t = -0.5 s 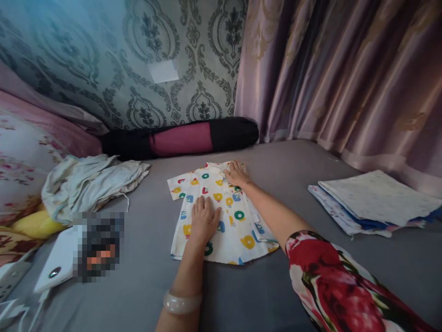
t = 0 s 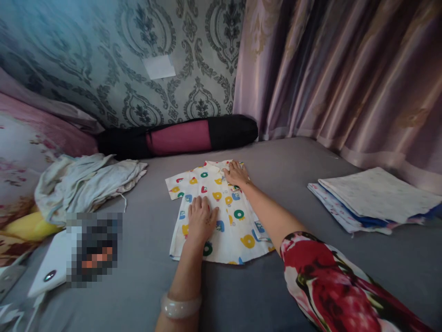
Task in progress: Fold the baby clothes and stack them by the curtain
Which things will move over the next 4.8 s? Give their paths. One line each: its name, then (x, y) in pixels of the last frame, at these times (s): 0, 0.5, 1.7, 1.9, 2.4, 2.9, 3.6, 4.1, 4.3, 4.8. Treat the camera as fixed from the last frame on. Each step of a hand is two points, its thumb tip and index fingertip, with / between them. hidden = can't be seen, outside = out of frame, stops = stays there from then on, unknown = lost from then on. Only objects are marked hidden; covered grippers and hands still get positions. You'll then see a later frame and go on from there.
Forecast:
right hand: (225, 169)/(230, 163) (219, 174)/(223, 167) (224, 170)/(230, 164) (225, 171)/(230, 165) (224, 170)/(230, 165) (225, 171)/(229, 165) (217, 173)/(220, 165) (198, 172)/(202, 167) (198, 173)/(202, 167) (216, 168)/(218, 162)

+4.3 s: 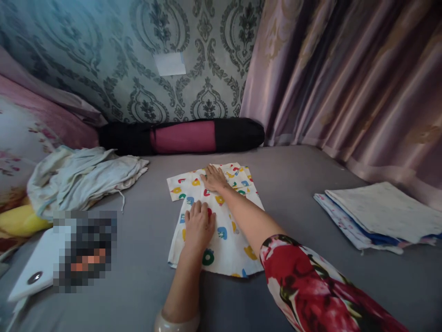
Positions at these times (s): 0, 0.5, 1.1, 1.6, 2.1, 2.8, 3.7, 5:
left hand: (211, 214)/(208, 206) (214, 213)/(208, 205) (214, 214)/(208, 207) (212, 214)/(207, 207) (212, 214)/(208, 207) (235, 229)/(234, 214) (235, 229)/(234, 214) (231, 222)/(231, 208)
right hand: (202, 174)/(206, 168) (220, 171)/(222, 165) (229, 173)/(233, 167) (228, 174)/(230, 168) (230, 173)/(226, 172) (229, 170)/(227, 170) (227, 171)/(225, 172) (229, 166)/(229, 166)

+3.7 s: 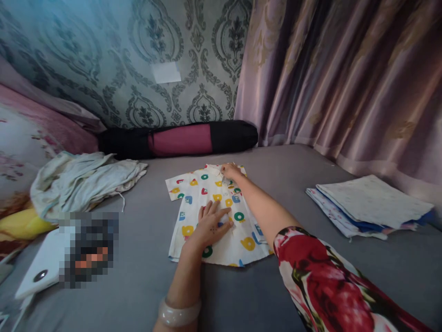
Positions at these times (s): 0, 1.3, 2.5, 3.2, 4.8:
left hand: (231, 224)/(230, 210) (227, 218)/(227, 205) (193, 208)/(195, 205) (189, 218)/(196, 208) (182, 219)/(182, 223)
right hand: (223, 171)/(222, 172) (225, 165)/(226, 166) (235, 192)/(236, 181) (241, 223)/(237, 205) unknown

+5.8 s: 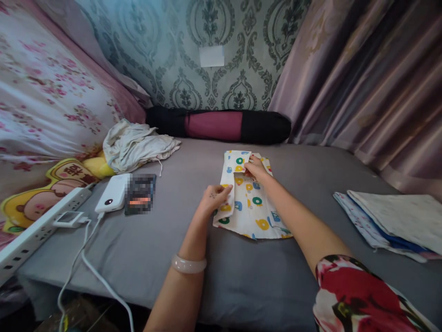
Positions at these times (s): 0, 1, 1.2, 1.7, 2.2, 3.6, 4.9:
left hand: (230, 185)/(229, 197) (242, 195)/(234, 184) (244, 196)/(235, 184) (243, 196)/(234, 185) (245, 198)/(234, 187) (240, 196)/(233, 190) (241, 199)/(233, 188)
right hand: (244, 167)/(244, 159) (222, 162)/(224, 156) (222, 162)/(224, 157) (229, 161)/(230, 154) (230, 164)/(230, 159) (229, 166)/(229, 164) (222, 162)/(225, 157)

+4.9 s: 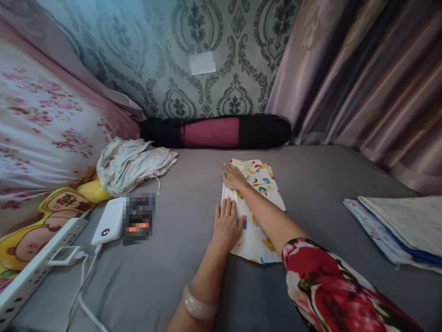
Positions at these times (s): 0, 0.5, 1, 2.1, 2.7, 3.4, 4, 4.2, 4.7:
right hand: (221, 173)/(223, 167) (223, 173)/(225, 166) (225, 171)/(228, 164) (230, 175)/(234, 168) (249, 173)/(250, 168) (241, 177)/(242, 170) (239, 179)/(241, 172) (242, 174)/(245, 168) (247, 169)/(254, 164)

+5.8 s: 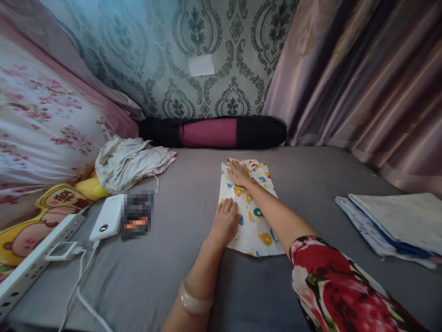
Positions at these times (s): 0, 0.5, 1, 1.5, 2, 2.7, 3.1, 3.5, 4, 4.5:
white baby shirt with colorful letter print: (250, 206) (250, 206) (250, 206) (250, 206) (250, 203) (248, 203) (247, 195) stops
left hand: (238, 216)/(237, 204) (243, 216)/(236, 202) (244, 227)/(238, 213) (256, 261)/(255, 251) (250, 244)/(252, 243) (220, 236)/(224, 230) (221, 224)/(220, 227) (221, 212)/(216, 220) (221, 213)/(215, 217) (245, 218)/(246, 204)
right hand: (228, 169)/(230, 162) (259, 183)/(259, 172) (275, 229)/(270, 216) (271, 261)/(263, 244) (275, 250)/(264, 241) (291, 241)/(276, 231) (285, 227)/(282, 231) (282, 214)/(285, 223) (283, 216)/(286, 222) (254, 224)/(250, 207)

